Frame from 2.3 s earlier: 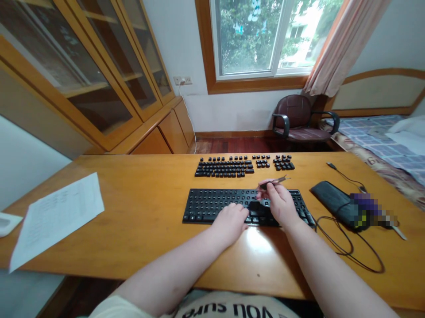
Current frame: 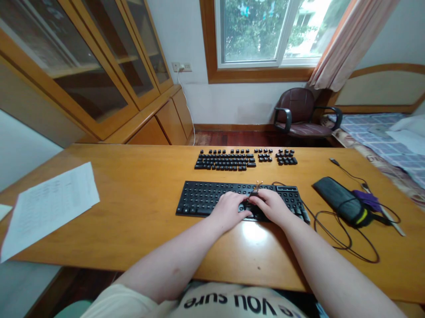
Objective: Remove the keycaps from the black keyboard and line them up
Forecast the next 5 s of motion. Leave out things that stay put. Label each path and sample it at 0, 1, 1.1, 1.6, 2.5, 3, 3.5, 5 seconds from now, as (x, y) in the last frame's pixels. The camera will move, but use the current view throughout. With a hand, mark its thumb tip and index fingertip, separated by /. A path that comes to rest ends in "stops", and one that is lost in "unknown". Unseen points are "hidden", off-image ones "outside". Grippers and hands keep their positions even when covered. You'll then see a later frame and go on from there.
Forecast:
wire keycap puller: (254, 193) (258, 194) (255, 195) (252, 194) (253, 198) (256, 196) (257, 193) (267, 189)
long black keycap: hidden hidden hidden hidden hidden hidden (249, 208) (246, 198)
left hand: (251, 215)/(249, 201) (252, 213)/(249, 207) (252, 213)/(250, 207) (251, 214)/(247, 201) (252, 215)/(247, 207) (251, 212)/(249, 207) (254, 213)/(249, 207) (252, 206)/(251, 192)
right hand: (252, 197)/(250, 201) (253, 199)/(250, 204) (254, 198)/(251, 203) (249, 199)/(248, 203) (251, 201)/(248, 205) (252, 200)/(250, 205) (254, 199)/(252, 205) (264, 191)/(257, 193)

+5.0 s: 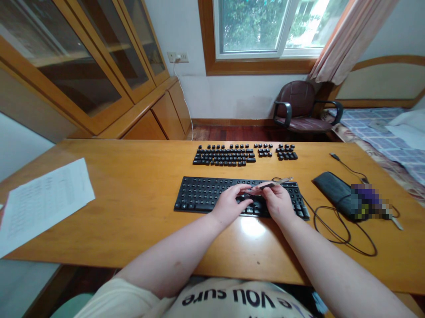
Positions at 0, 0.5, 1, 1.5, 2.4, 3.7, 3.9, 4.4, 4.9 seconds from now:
wire keycap puller: (268, 185) (275, 177) (271, 177) (293, 174) stops
long black keycap: (246, 193) (246, 193) (248, 191) (257, 165) (253, 164) stops
left hand: (251, 202)/(251, 188) (247, 197)/(248, 188) (247, 195)/(251, 188) (256, 167)/(254, 163) (251, 166)/(250, 163) (252, 164)/(254, 160) (251, 163)/(253, 156) (250, 166)/(252, 160) (251, 165)/(251, 162)
right hand: (264, 187)/(257, 189) (272, 180)/(267, 182) (271, 179)/(265, 185) (290, 174)/(282, 178) stops

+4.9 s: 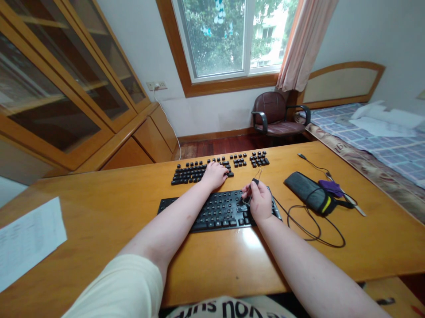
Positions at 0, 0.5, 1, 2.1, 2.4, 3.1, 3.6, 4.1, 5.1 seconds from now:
black keyboard: (219, 211) (219, 211) (219, 211) (200, 218) stops
wire keycap puller: (256, 182) (255, 181) (257, 182) (230, 203) (234, 209) (237, 211) (238, 215) (238, 207) (232, 216)
left hand: (227, 177)/(228, 174) (227, 176)/(227, 173) (235, 218)/(233, 212) (237, 234)/(230, 215) (237, 232)/(230, 220) (235, 227)/(234, 222) stops
right hand: (253, 181)/(248, 187) (252, 182)/(248, 187) (253, 182)/(249, 182) (227, 207)/(229, 212) (229, 214)/(231, 218) (232, 217)/(235, 222) (234, 221)/(233, 222) (234, 212)/(235, 218) (230, 222)/(230, 225)

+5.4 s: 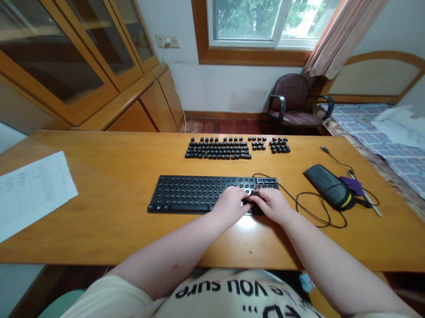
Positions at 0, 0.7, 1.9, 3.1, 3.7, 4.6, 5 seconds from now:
wire keycap puller: (256, 193) (265, 187) (269, 179) (269, 186) (313, 165) (319, 163) (319, 162)
small black keycap: (244, 201) (249, 193) (251, 190) (246, 189) (254, 162) (262, 151) (260, 151)
left hand: (251, 205)/(249, 202) (249, 197)/(253, 192) (253, 195)/(255, 185) (248, 188)/(248, 187) (255, 166)/(258, 163) (259, 156)/(264, 149) (260, 155)/(264, 148)
right hand: (251, 197)/(251, 202) (258, 191)/(253, 193) (262, 182)/(258, 184) (261, 190)/(255, 189) (312, 163)/(303, 163) (317, 161)/(307, 162) (318, 160)/(308, 161)

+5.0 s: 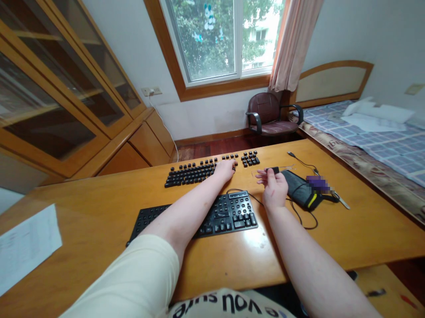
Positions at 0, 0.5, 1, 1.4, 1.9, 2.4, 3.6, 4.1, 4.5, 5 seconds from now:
black keyboard: (195, 217) (195, 217) (195, 217) (192, 218) (180, 225) stops
wire keycap puller: (273, 170) (273, 170) (264, 172) (235, 194) (226, 203) (225, 217) (230, 208) (229, 207) (228, 206) (230, 203)
left hand: (234, 172)/(237, 164) (235, 172)/(236, 164) (227, 218)/(227, 210) (212, 237)/(216, 227) (224, 232)/(221, 217) (224, 229)/(223, 222) (220, 218)/(223, 210) stops
right hand: (270, 169)/(266, 171) (270, 169)/(266, 171) (259, 171)/(257, 171) (233, 195)/(231, 196) (222, 208)/(223, 214) (220, 225)/(220, 226) (221, 212)/(219, 213) (220, 213)/(218, 214) (219, 211)/(216, 213) (221, 209)/(219, 213)

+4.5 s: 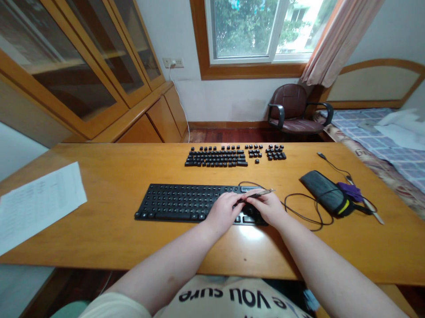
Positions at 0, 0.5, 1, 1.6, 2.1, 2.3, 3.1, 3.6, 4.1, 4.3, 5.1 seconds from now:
wire keycap puller: (256, 195) (261, 193) (260, 192) (260, 196) (262, 207) (262, 206) (328, 171) (329, 171) (328, 171) (325, 171) (256, 194)
small black keycap: (240, 201) (240, 201) (240, 198) (241, 197) (238, 198) (236, 191) (273, 158) stops
left hand: (243, 204)/(247, 199) (245, 205)/(247, 199) (243, 202)/(246, 196) (241, 201)/(244, 194) (244, 203)/(240, 197) (238, 196)/(234, 189) (272, 165)/(274, 159) (272, 164)/(271, 161) (273, 164)/(271, 159) (275, 160)/(274, 154) (254, 220)/(249, 207)
right hand: (247, 199)/(242, 200) (250, 197)/(246, 201) (250, 195)/(245, 197) (251, 200)/(246, 198) (251, 211)/(244, 207) (253, 208)/(248, 204) (327, 165)/(313, 165) (326, 165)/(313, 165) (324, 164)/(313, 164) (319, 165)/(308, 164) (251, 198)/(253, 205)

